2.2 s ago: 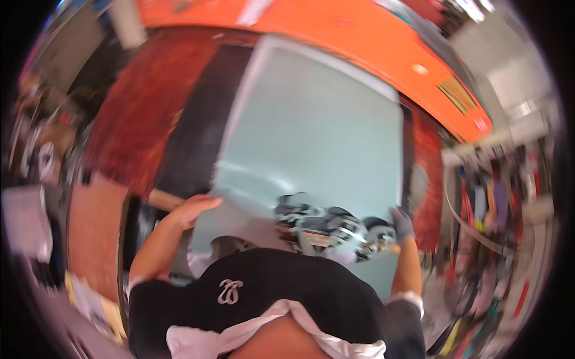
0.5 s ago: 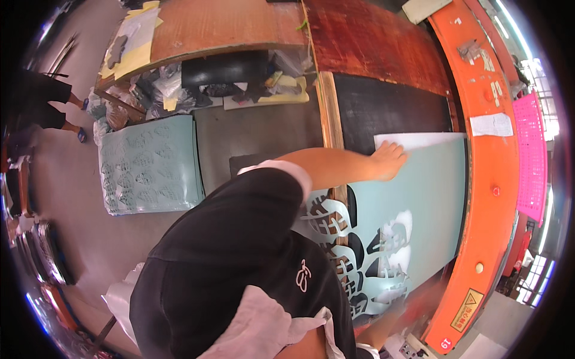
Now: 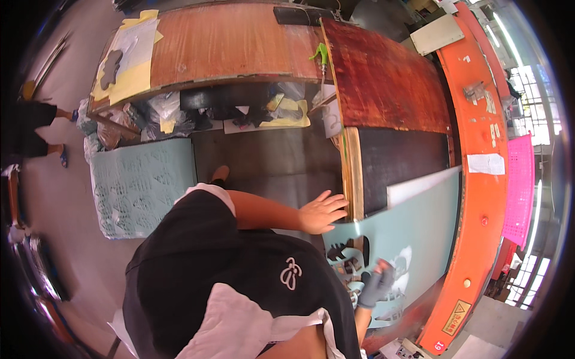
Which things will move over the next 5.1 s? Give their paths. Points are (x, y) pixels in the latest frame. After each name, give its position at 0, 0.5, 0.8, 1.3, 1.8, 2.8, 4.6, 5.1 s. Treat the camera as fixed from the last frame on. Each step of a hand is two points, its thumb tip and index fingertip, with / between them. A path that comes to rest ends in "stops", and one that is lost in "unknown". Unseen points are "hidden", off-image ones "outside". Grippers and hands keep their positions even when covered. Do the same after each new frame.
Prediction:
teal sheet with cut-out patterns: (395, 251) (395, 251) (395, 251) (395, 251) hidden hidden (408, 278) (410, 260)
clear coiled air hose: hidden (324, 104) (324, 104) (333, 115) (351, 103) (358, 97) hidden hidden
left hand: (330, 228)/(344, 215) (233, 137)/(235, 125) (231, 174)/(231, 168) (233, 184)/(232, 177) (226, 176)/(227, 169) (233, 168)/(233, 162) (362, 241)/(377, 240) (374, 247)/(394, 241)
right hand: (374, 268)/(381, 261) (285, 175)/(293, 169) (295, 153)/(303, 148) (348, 127)/(334, 127) (375, 112)/(374, 111) (364, 105)/(375, 105) (293, 276)/(294, 275) (348, 338)/(349, 341)

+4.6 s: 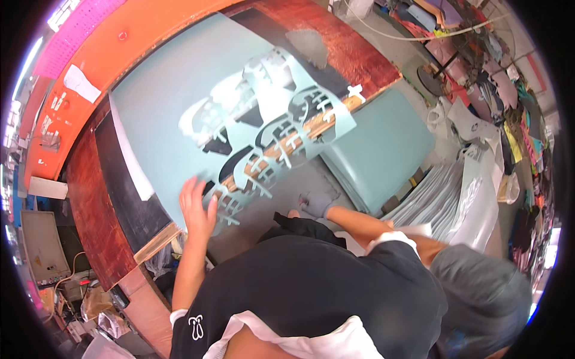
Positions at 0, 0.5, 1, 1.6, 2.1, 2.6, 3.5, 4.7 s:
left hand: (211, 204)/(201, 190) (223, 155)/(205, 138) (226, 150)/(207, 136) unknown
right hand: (300, 208)/(301, 204) (351, 109)/(355, 103) (349, 95)/(350, 93) (340, 86)/(342, 87) (340, 82)/(342, 83) stops

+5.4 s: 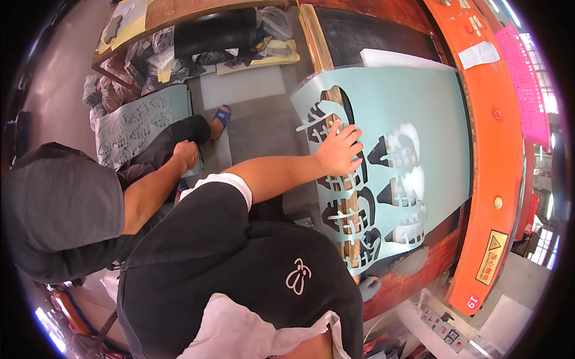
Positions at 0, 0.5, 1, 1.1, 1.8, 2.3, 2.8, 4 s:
left hand: (358, 161)/(358, 148) (358, 166)/(357, 151) (359, 156)/(356, 150) (359, 156)/(355, 150) (359, 156)/(355, 150) (358, 156)/(355, 150) (358, 156)/(355, 150) (363, 149)/(377, 146)

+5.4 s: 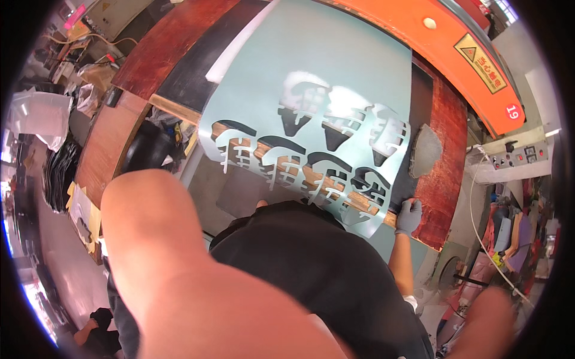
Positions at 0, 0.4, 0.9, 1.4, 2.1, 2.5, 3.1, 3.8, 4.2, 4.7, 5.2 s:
teal sheet with cut-out patterns: (319, 103) (319, 103) (319, 103) (310, 91) (330, 81) (323, 80) (318, 73) (372, 108) (394, 110) (410, 153) (421, 222)
left hand: (304, 353)/outside outside (202, 314)/(222, 339) (243, 90)/(240, 72) (236, 73)/(240, 73) (248, 50)/(247, 54) (249, 33)/(245, 29) (336, 140)/(352, 126) (334, 130)/(345, 119) (345, 120)/(354, 110) (371, 169)/(388, 160)
right hand: (409, 201)/(407, 204) (407, 201)/(406, 204) (409, 200)/(410, 201) (367, 131)/(381, 134) (364, 108)/(376, 111) (405, 135)/(418, 143) (389, 124)/(405, 132) (375, 219)/(389, 221) (384, 203)/(395, 203) (382, 189)/(388, 192) (353, 254)/(357, 256)

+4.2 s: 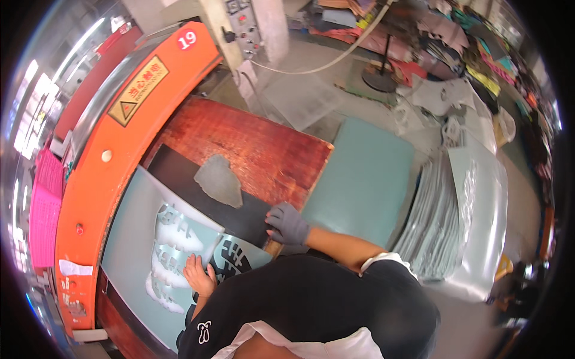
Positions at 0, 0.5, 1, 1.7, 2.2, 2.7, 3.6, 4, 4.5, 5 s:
teal sheet with cut-out patterns: (171, 256) (165, 252) (159, 243) stops
left hand: (208, 267)/(198, 257) (197, 260)/(188, 252) (242, 234)/(233, 219) (215, 210)/(211, 194) (218, 215)/(215, 200) (217, 212)/(214, 198) (218, 215)/(215, 200) (219, 215)/(216, 201) (224, 220)/(221, 206) (229, 224)/(224, 211)
right hand: (269, 235)/(270, 222) (258, 231)/(261, 224) (335, 238)/(339, 229) (443, 261)/(447, 264) (443, 241)/(444, 241) (417, 262)/(417, 263) (387, 271)/(389, 271) (386, 271)/(388, 271) (375, 271)/(378, 270) (342, 239)/(344, 238)

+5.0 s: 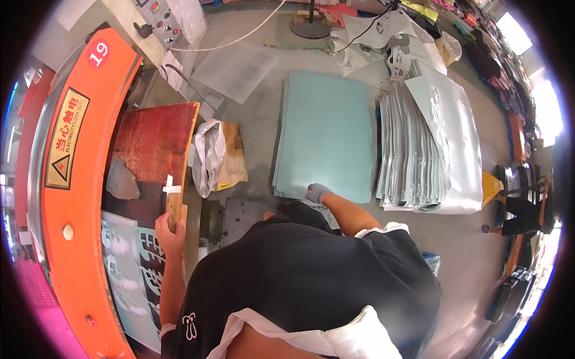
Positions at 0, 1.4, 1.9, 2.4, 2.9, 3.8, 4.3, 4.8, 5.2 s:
left hand: (178, 224)/(168, 213) (189, 234)/(180, 226) (184, 223)/(175, 218) (176, 214)/(166, 204) (183, 220)/(175, 207) (176, 219)/(165, 208) (181, 217)/(169, 206) (177, 214)/(165, 202) (173, 210)/(163, 201)
right hand: (307, 197)/(310, 196) (172, 29)/(175, 22) (160, 25)/(161, 20) (190, 60)/(196, 55) (449, 144)/(462, 153) (436, 187)/(439, 184) (381, 227)/(383, 223) (365, 224)/(367, 220) (357, 237)/(359, 234)

